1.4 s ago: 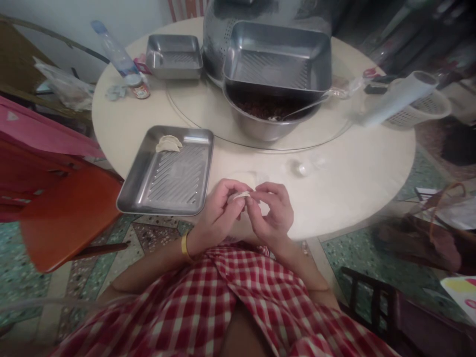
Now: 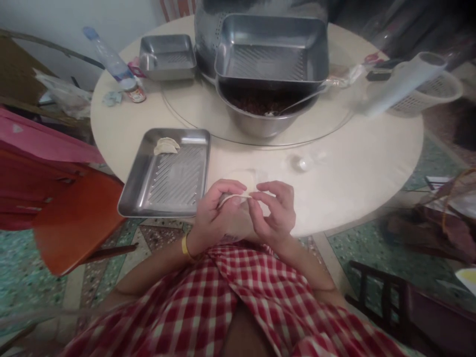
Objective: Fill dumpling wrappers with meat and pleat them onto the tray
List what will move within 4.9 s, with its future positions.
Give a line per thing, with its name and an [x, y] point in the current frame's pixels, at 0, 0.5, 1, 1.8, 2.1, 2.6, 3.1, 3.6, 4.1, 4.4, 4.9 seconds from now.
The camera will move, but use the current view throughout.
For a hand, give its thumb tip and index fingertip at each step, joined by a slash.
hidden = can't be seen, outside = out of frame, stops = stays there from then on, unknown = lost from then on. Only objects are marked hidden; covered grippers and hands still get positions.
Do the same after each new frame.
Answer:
folded dumpling: [239, 197] [239, 197] [236, 202] [241, 215] [246, 215] [247, 214] [247, 214] [250, 216] [248, 213] [246, 211] [247, 206]
left hand: [237, 198]/[241, 195] [234, 196]/[239, 195] [229, 200]/[236, 197] [240, 212]/[247, 215] [245, 214]/[253, 209] [244, 211]/[249, 213] [245, 213]/[247, 213] [249, 214]/[247, 215] [251, 219]/[253, 213] [238, 212]/[241, 207] [236, 206]/[237, 198]
right hand: [252, 198]/[250, 197] [252, 202]/[251, 196] [247, 209]/[247, 200] [262, 179]/[228, 174] [261, 179]/[230, 172] [260, 179]/[230, 173] [256, 181]/[231, 175] [254, 181]/[230, 177] [257, 181]/[231, 176] [264, 182]/[238, 176] [267, 182]/[246, 171]

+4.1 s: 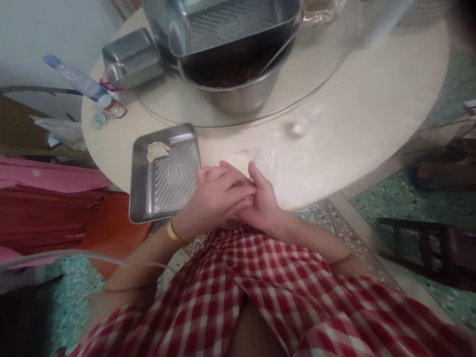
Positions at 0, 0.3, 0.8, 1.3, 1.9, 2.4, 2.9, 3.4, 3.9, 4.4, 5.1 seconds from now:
folded dumpling: [243, 195] [240, 194] [239, 188] [231, 189] [193, 199] [152, 195] [157, 162] [156, 164] [155, 163] stops
left hand: [248, 201]/[250, 194] [233, 197]/[235, 190] [230, 191]/[229, 183] [223, 194]/[218, 189] [196, 200]/[191, 188] [152, 187]/[159, 185] [153, 158]/[158, 161] [153, 163]/[155, 166] [154, 164]/[154, 168] [152, 167]/[152, 174] [150, 169]/[147, 175]
right hand: [247, 161]/[219, 163] [254, 159]/[226, 160] [257, 159]/[233, 154] [250, 158]/[228, 149] [213, 162]/[193, 159] [175, 166]/[166, 169] [172, 158]/[176, 158] [175, 155]/[179, 160] [164, 162]/[173, 162] [165, 164]/[174, 164] [166, 165]/[177, 165]

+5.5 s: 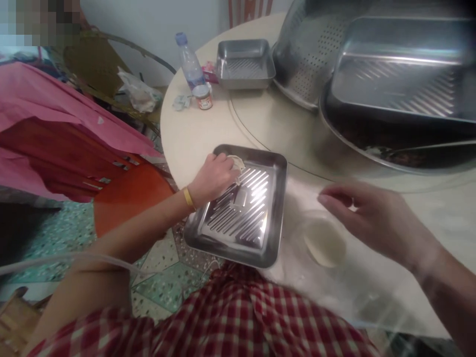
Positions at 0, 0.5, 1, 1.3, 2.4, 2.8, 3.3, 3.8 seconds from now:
round dumpling wrapper: [324, 242] [324, 242] [328, 237] [326, 237] [333, 235] [328, 233] stops
left hand: [236, 177]/[234, 177] [254, 190]/[246, 190] [312, 253]/[304, 246] [307, 260]/[305, 254] [326, 250]/[311, 251] [319, 251]/[315, 249] [322, 264]/[318, 257] [322, 262]/[321, 252]
right hand: [319, 198]/[321, 203] [351, 257]/[346, 256] [323, 257]/[321, 248] [326, 254]/[321, 253] [327, 252]/[322, 251] [326, 248]/[325, 255] [328, 246]/[329, 255] [329, 251]/[327, 249]

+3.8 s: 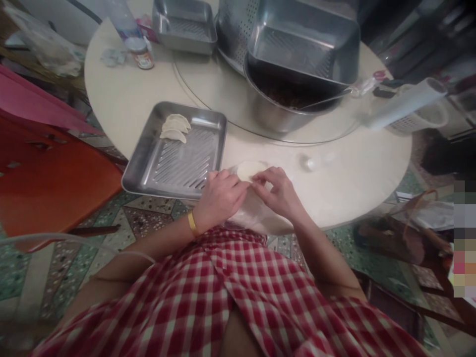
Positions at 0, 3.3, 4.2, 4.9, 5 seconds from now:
round dumpling wrapper: [251, 171] [265, 159] [256, 149] stops
long metal spoon: [326, 99] [321, 101] hidden [299, 107] [302, 104]
left hand: [246, 190]/[248, 186] [266, 148]/[276, 138] [249, 129]/[264, 130] stops
right hand: [252, 183]/[252, 183] [352, 92]/[344, 95] [300, 96]/[289, 100] [300, 97]/[291, 102] [306, 93]/[299, 96]

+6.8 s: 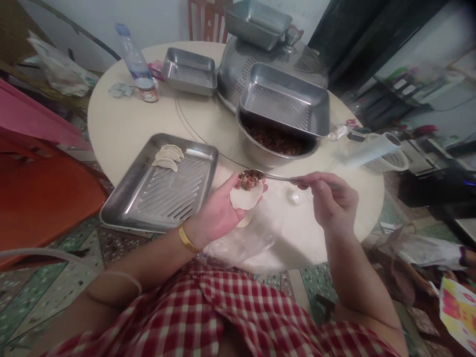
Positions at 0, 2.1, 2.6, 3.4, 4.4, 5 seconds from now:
round dumpling wrapper: [246, 194] [234, 202] [236, 201] [237, 200] [249, 217] [256, 220]
long metal spoon: [283, 178] [277, 207] [276, 203] [299, 147] stops
left hand: [238, 173]/[259, 176] [235, 177]/[251, 188] [227, 178]/[249, 184] [233, 178]/[248, 185] [252, 198]/[262, 191] [263, 208]/[266, 211]
right hand: [314, 182]/[304, 180] [325, 237]/[310, 231] [306, 230]/[300, 228] [328, 157]/[318, 155] [260, 198]/[256, 203] [262, 200]/[261, 208]

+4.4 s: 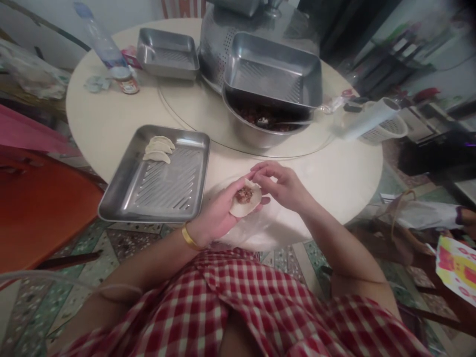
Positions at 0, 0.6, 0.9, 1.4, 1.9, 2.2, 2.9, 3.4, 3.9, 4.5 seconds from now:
round dumpling wrapper: [245, 198] [252, 200] [252, 197] [256, 196] [257, 197] [258, 200] [248, 194] [249, 191] stops
left hand: [246, 179]/[256, 171] [258, 187]/[262, 190] [247, 177]/[266, 185] [246, 173]/[265, 178] [244, 172]/[268, 176] [245, 174]/[270, 179] [232, 169]/[257, 174] [234, 166]/[255, 170] [232, 166]/[256, 167] [235, 163]/[253, 165]
right hand: [253, 178]/[251, 183] [256, 180]/[257, 188] [293, 166]/[285, 165] [317, 167]/[308, 165] [350, 167]/[326, 154] [289, 195]/[262, 179] [304, 196]/[281, 180] [318, 171]/[308, 169] [278, 201]/[260, 185] [315, 171]/[305, 171]

